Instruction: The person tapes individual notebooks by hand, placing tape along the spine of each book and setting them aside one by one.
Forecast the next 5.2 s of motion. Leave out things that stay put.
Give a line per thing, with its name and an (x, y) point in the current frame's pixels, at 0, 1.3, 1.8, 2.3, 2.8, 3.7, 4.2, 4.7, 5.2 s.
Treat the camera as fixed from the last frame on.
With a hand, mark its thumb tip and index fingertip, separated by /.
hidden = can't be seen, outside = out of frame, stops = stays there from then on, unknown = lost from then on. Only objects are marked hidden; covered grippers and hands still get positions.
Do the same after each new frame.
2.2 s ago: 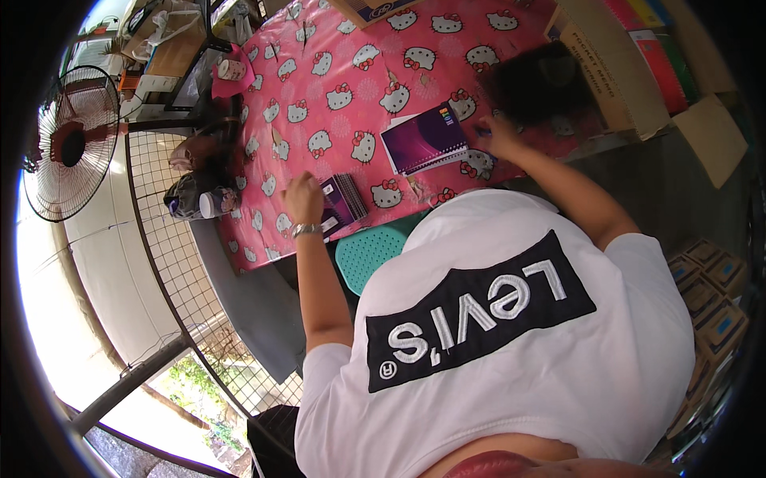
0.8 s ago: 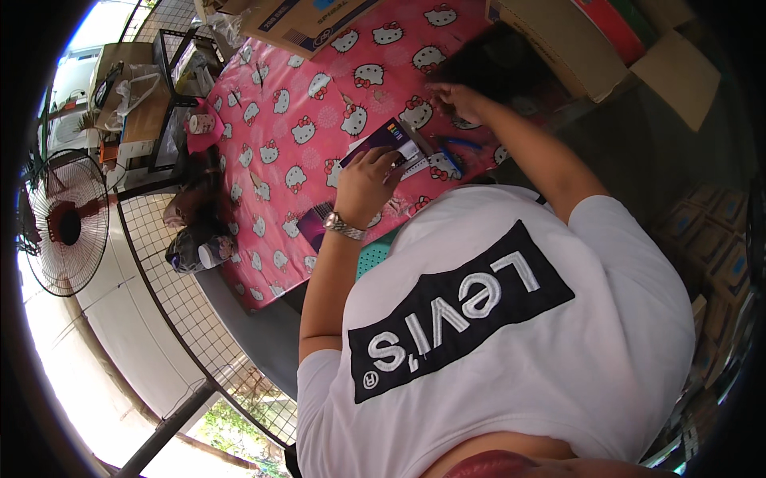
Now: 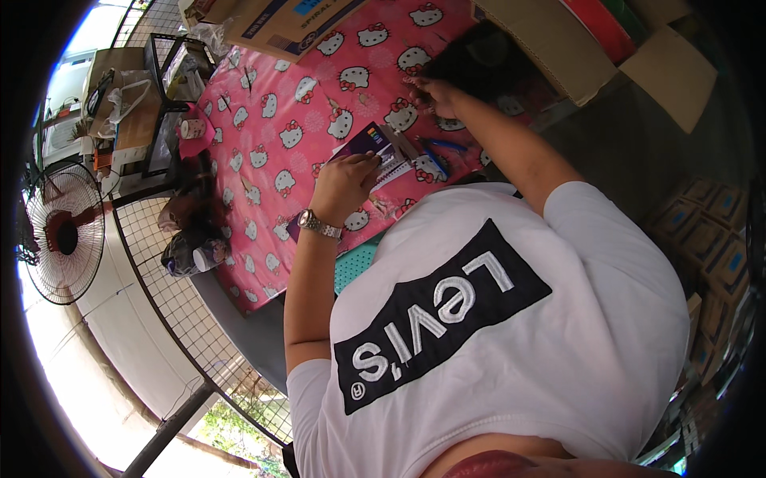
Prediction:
thin black spiral coil: (412, 86) (406, 77) (404, 75) (398, 108) (392, 116) (383, 129) (371, 136) (372, 147) (374, 151)
left hand: (375, 172)/(378, 159) (370, 175)/(392, 153) (375, 176)/(389, 157) (378, 169)/(382, 149) (356, 152)/(365, 135) (355, 156)/(351, 140) (365, 159)/(361, 145) (368, 163)/(366, 151) (370, 163)/(368, 151)
right hand: (412, 82)/(402, 83) (402, 81)/(389, 77) (403, 76)/(392, 72) (408, 116)/(392, 115) (405, 129)/(393, 116) (393, 159)/(379, 122) (392, 135)/(376, 133) (401, 139)/(379, 141) (399, 143)/(380, 145)

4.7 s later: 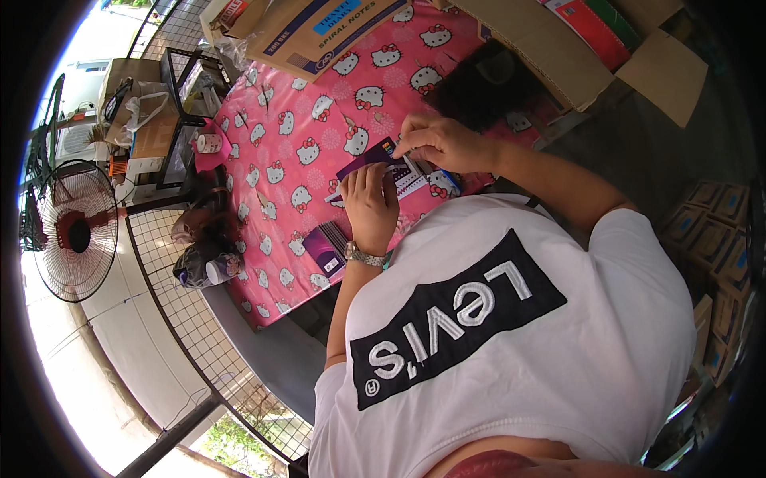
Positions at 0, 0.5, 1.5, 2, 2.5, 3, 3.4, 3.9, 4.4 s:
blue-handled pliers: (450, 182) (450, 182) (450, 182) (450, 182) (450, 182) (450, 182) (450, 182) (449, 170) (358, 210)
small dark green pad: (496, 67) (496, 67) (490, 67) (393, 153) (373, 151) (359, 159) (488, 69) (500, 68) (500, 68)
purple notebook: (383, 165) (387, 166) (389, 162) (377, 175) (373, 175) (371, 173) (368, 164) (364, 167) (359, 159)
thin black spiral coil: (391, 159) (392, 163) (389, 171) (388, 171) (377, 168) (375, 169) (362, 157) (359, 147) (357, 148)
left hand: (387, 175)/(385, 163) (388, 176)/(386, 164) (370, 186)/(371, 167) (388, 181)/(377, 165) (357, 183)/(349, 172) (358, 180)/(348, 170) (343, 182)/(341, 175) (347, 181)/(342, 173) (349, 186)/(344, 174)
right hand: (418, 152)/(397, 153) (416, 156)/(399, 157) (474, 75)/(485, 60) (406, 155)/(388, 155) (387, 150)/(368, 152) (374, 158)/(360, 154) (479, 82)/(486, 59) (462, 176)/(453, 151) (381, 202)/(361, 179)

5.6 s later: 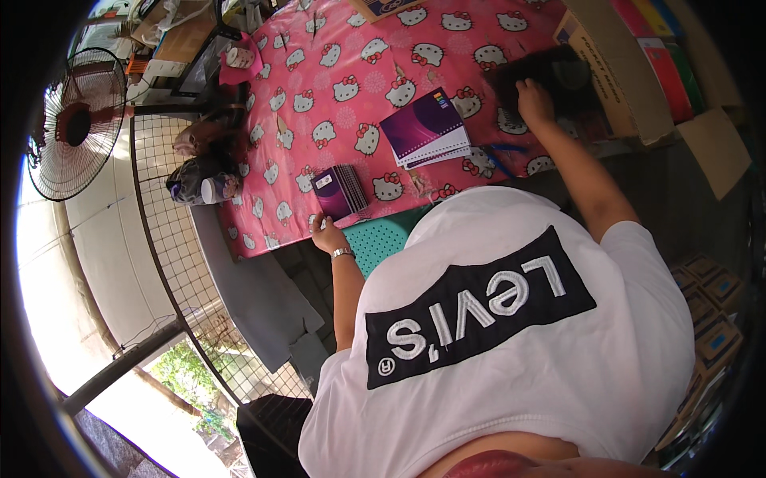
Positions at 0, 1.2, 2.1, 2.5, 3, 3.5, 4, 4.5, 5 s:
small dark green pad: (572, 74) (572, 74) (572, 74) (572, 74) (572, 74) (572, 74) (530, 89) (464, 118) (456, 101)
purple notebook: (423, 125) (445, 120) (454, 131) (457, 129) (464, 124) (463, 122) (468, 125) (446, 132) (444, 125)
thin black spiral coil: hidden (463, 122) (461, 114) (447, 108) (451, 113) (446, 117) (438, 125) (430, 132) (423, 128)
left hand: (328, 217)/(321, 212) (432, 142)/(436, 118) (423, 123)/(428, 113) (430, 124)/(429, 111) (449, 126)/(441, 117) (445, 125)/(438, 113) (435, 130)/(438, 117) (435, 138)/(423, 122) (406, 133)/(401, 117)
right hand: (521, 94)/(520, 84) (488, 138)/(468, 122) (478, 112)/(463, 111) (447, 141)/(448, 106) (470, 123)/(457, 112) (465, 124)/(452, 110) (518, 63)/(526, 59) (474, 126)/(447, 111) (468, 115)/(439, 108)

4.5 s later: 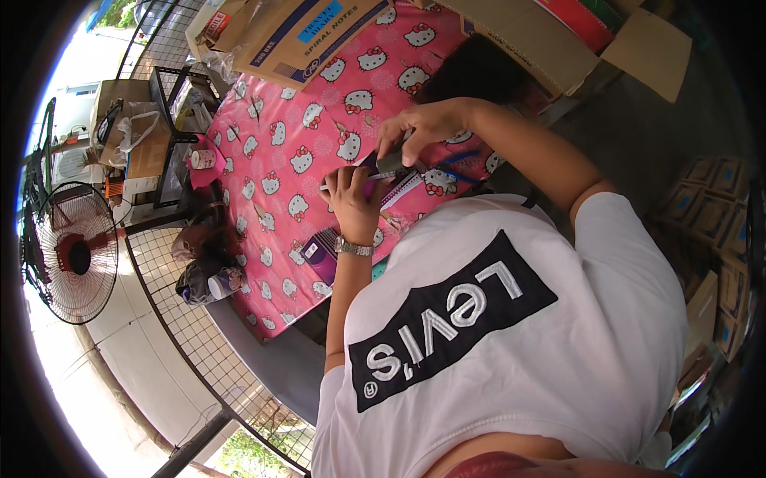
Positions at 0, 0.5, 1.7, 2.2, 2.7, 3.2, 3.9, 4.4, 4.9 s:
blue-handled pliers: (456, 165) (456, 165) (456, 165) (436, 169) (310, 220) (313, 210) (433, 172) (455, 169) (455, 169)
small dark green pad: (390, 158) (373, 146) (478, 66) stops
purple notebook: (375, 179) (370, 173) (367, 169) (359, 157) (334, 151) (313, 157) (325, 260) (321, 258) (315, 256)
purple notebook: hidden (375, 194) (375, 194) (375, 194) (375, 194) (375, 194) (375, 194) (375, 194) (374, 174)
thin black spiral coil: (378, 177) (370, 175) (362, 155) (354, 145) (341, 142) (325, 147) hidden hidden hidden
left hand: (385, 180)/(368, 170) (358, 186)/(347, 174) (346, 175)/(342, 169) (342, 177)/(343, 172) (341, 183)/(336, 175) (324, 194)/(315, 183) (318, 241)/(310, 231) (321, 257)/(305, 248) (393, 191)/(385, 172)
right hand: (408, 157)/(382, 153) (396, 152)/(373, 154) (475, 72)/(476, 49) (456, 176)/(447, 149) (386, 203)/(361, 174) (370, 206)/(347, 185) (456, 173)/(443, 154) (459, 99)/(455, 91) (456, 90)/(450, 75)

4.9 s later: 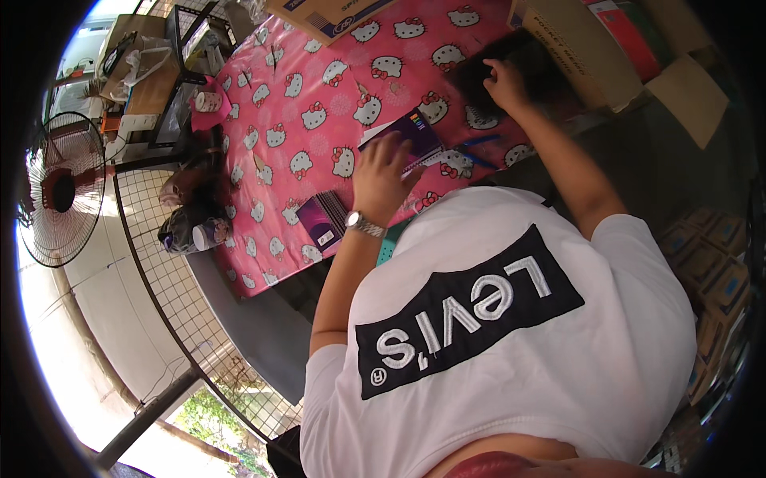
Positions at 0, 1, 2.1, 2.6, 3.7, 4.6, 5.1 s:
small dark green pad: (524, 58) (524, 58) (524, 58) (524, 58) hidden (414, 115) (398, 127)
purple notebook: (408, 140) (415, 138) (427, 141) (427, 136) (416, 133) (404, 144) (394, 147)
thin black spiral coil: hidden (436, 144) (414, 117) (416, 118) (412, 136) (406, 142) (391, 139)
left hand: (410, 164)/(405, 143) (407, 154)/(409, 142) (397, 137)/(399, 118) (402, 137)/(397, 118) (411, 147)/(408, 129) (406, 149)/(391, 132) (371, 147)/(365, 132)
right hand: (488, 78)/(485, 62) (449, 154)/(435, 144) (429, 132)/(415, 115) (437, 127)/(422, 115) (428, 121)/(419, 112) (431, 127)/(416, 122) (416, 124)/(407, 116)

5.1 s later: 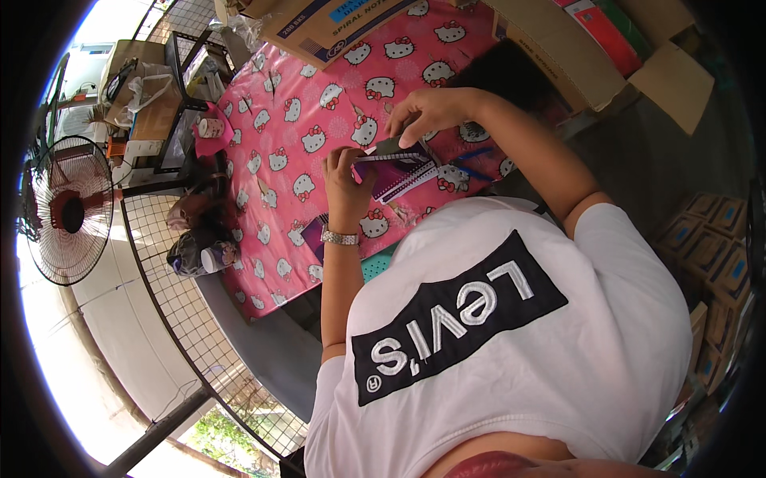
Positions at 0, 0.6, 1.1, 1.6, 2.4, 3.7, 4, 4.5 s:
blue-handled pliers: (472, 163) (472, 163) (472, 163) (472, 155) (405, 165) (466, 168) stops
small dark green pad: (393, 146) (376, 147) (502, 62) (509, 74) stops
purple notebook: (389, 165) (388, 158) (391, 150) (393, 137) (350, 155) (316, 236) stops
purple notebook: (402, 180) (402, 180) (402, 180) (402, 180) (402, 180) (402, 180) (400, 148) (406, 147)
thin black spiral coil: (388, 158) (389, 154) (380, 144) (380, 131) (339, 150) hidden hidden hidden
left hand: (370, 166)/(363, 152) (370, 163)/(362, 151) (359, 163)/(355, 156) (362, 168)/(358, 158) (332, 195)/(329, 188) (357, 206)/(340, 197) (414, 177)/(409, 160) (405, 170)/(405, 159)
right hand: (410, 142)/(402, 135) (394, 143)/(379, 144) (486, 72)/(489, 48) (469, 169)/(462, 142) (413, 173)/(400, 150) (470, 95)/(471, 85) (469, 95)/(464, 80) (456, 156)/(439, 148)

